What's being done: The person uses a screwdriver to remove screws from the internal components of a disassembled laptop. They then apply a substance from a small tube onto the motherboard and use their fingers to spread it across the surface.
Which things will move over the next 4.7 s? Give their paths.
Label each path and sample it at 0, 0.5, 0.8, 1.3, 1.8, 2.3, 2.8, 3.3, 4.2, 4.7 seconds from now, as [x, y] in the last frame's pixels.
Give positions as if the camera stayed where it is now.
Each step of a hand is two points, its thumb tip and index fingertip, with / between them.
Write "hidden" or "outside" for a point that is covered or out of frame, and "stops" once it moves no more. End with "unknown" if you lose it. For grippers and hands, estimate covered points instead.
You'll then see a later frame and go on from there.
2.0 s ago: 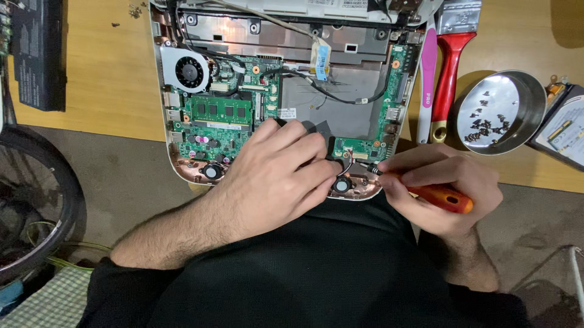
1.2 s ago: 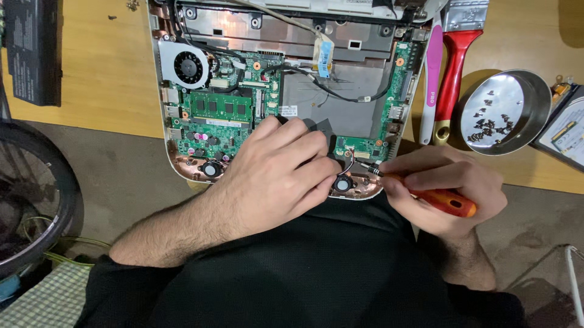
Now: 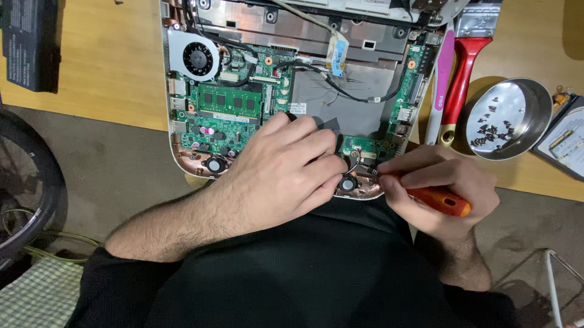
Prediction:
orange and red screwdriver: [427, 195] [423, 189] [409, 190] [418, 197] [425, 199] [446, 201] [441, 195] [444, 196] [439, 194] [439, 195]
left hand: [345, 172]/[333, 168] [344, 172]/[334, 167] [344, 173]/[330, 168] [343, 175]/[332, 162] [343, 177]/[333, 163] [349, 164]/[332, 160] [354, 160]/[327, 152] [347, 161]/[327, 150] [332, 159]/[349, 142] [345, 147]/[342, 143]
right hand: [376, 179]/[403, 183] [373, 176]/[396, 180] [362, 188]/[382, 184] [367, 199]/[393, 189] [374, 198]/[399, 192] [397, 187]/[425, 187] [390, 186]/[420, 184] [393, 183]/[422, 184] [388, 188]/[418, 185] [388, 189]/[416, 184]

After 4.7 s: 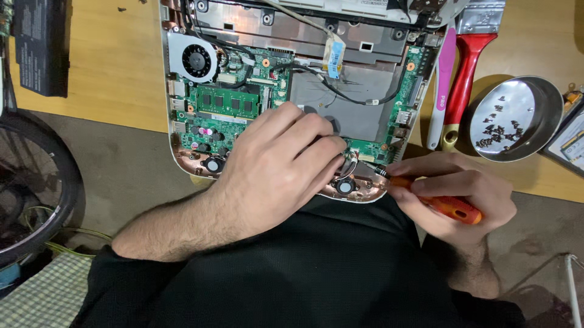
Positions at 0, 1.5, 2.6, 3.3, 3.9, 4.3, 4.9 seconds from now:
orange and red screwdriver: [437, 200] [437, 200] [445, 201] [431, 162] [416, 162] stops
left hand: [342, 149]/[339, 145] [347, 150]/[338, 156] [340, 151]/[335, 154] [336, 168]/[338, 162] stops
right hand: [385, 192]/[413, 188] [385, 189]/[413, 191] [390, 192]/[421, 188] [380, 166]/[469, 148] [377, 168]/[438, 161] stops

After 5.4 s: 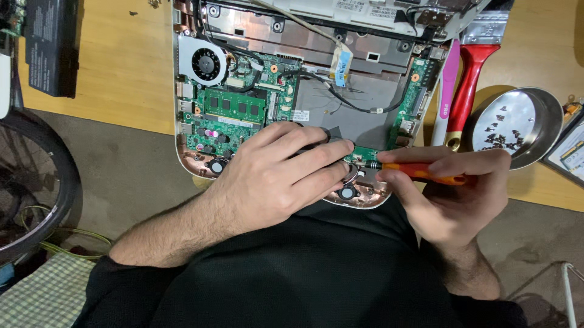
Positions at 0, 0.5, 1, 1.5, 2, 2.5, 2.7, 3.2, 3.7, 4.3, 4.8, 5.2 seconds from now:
orange and red screwdriver: [418, 170] [419, 171] [434, 177] [434, 179] [429, 180] [422, 179] [421, 178] [424, 177] [426, 180] [491, 186] [464, 193] [459, 193]
left hand: [347, 177]/[344, 167] [345, 173]/[344, 166] [348, 182]/[350, 164] [349, 183]/[347, 156] [306, 179]/[300, 161] [295, 201]/[297, 173] [294, 196]/[283, 174] [310, 203]/[297, 161] [314, 179]/[309, 170] [222, 148]/[217, 144] [345, 205]/[345, 189] [340, 192]/[338, 180]
right hand: [383, 175]/[440, 172] [378, 170]/[442, 173] [393, 180]/[459, 168] [395, 183]/[457, 173] [399, 181]/[456, 176] [398, 169]/[449, 173] [401, 169]/[452, 170] [405, 172]/[453, 174] [403, 184]/[450, 181] [459, 170]/[505, 161] [434, 182]/[474, 174] [428, 181]/[471, 176]

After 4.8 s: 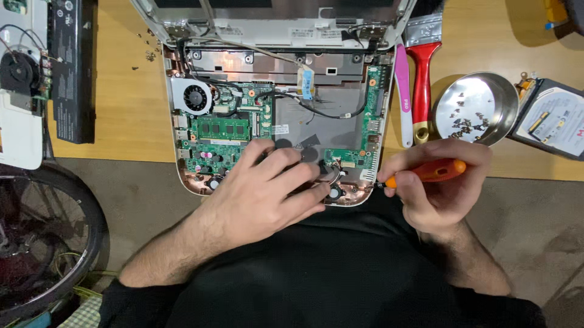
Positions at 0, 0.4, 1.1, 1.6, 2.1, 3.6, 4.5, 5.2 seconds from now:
orange and red screwdriver: [426, 173] [423, 174] [419, 175] [426, 184] [427, 209] [506, 113] stops
short cable with white connectors: hidden hidden hidden outside outside outside [574, 201] [322, 250]
left hand: [328, 202]/[325, 186] [322, 190]/[318, 179] [325, 184]/[314, 180] [334, 190]/[330, 191] [395, 206]/[398, 188] [432, 122]/[442, 120] [493, 281]/[477, 263] [357, 285]/[388, 277]
right hand: [403, 168]/[434, 155] [398, 169]/[432, 157] [392, 175]/[424, 159] [388, 182]/[432, 147] [415, 218]/[416, 205] [549, 144]/outside outside [410, 152]/[415, 146]

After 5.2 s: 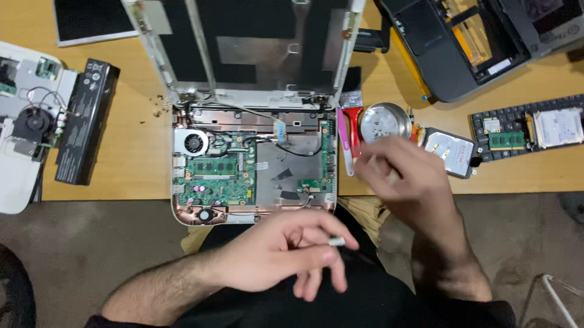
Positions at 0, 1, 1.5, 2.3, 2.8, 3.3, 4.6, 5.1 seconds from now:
pink and white toothbrush: [344, 135] [409, 101] [355, 206] [343, 200] [335, 197] [335, 195] [331, 191] [329, 196]
short cable with white connectors: [306, 244] [291, 224] [308, 219] [313, 220] [304, 212] [302, 215] [303, 208] [305, 208]
left hand: [335, 254]/[355, 249] [304, 190]/[319, 187] [322, 185]/[330, 173] [319, 183]/[320, 178] [310, 176]/[311, 172] [309, 179]/[310, 172] [305, 176]/[307, 162] [304, 181]/[305, 174]
right hand: [357, 165]/[359, 160] [413, 139]/[431, 127] [358, 221]/[354, 202] [344, 214]/[347, 204] [335, 214]/[338, 203] [331, 211]/[338, 199] [336, 210]/[336, 194] [333, 210]/[335, 199]

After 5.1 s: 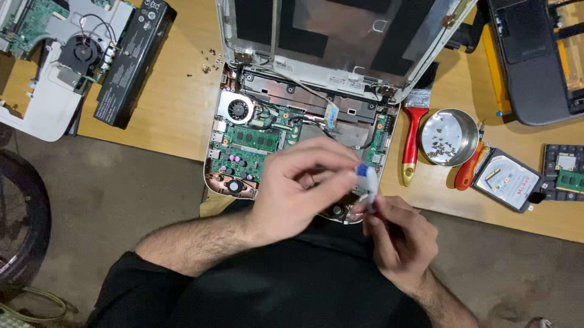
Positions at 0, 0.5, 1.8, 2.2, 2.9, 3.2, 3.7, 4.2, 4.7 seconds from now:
pink and white toothbrush: [370, 199] [393, 199] [362, 194] [369, 195] [360, 196] [366, 192] [362, 194] [362, 198] [387, 168]
short cable with white connectors: [344, 206] [344, 175] [330, 206] [333, 209] [327, 206] [335, 209] [327, 164] [329, 199] [336, 165]
left hand: [355, 179]/[359, 171] [335, 158]/[345, 152] [342, 169]/[347, 161] [349, 184]/[354, 177] [349, 177]/[350, 167] [351, 184]/[354, 175] [339, 168]/[340, 160] [347, 178]/[344, 167] [292, 153]/[296, 142]
right hand: [370, 213]/[376, 203] [393, 222]/[400, 203] [360, 216]/[368, 196] [368, 216]/[374, 200] [360, 217]/[366, 200] [365, 213]/[371, 201] [361, 214]/[367, 194] [361, 216]/[367, 201] [347, 201]/[390, 161]

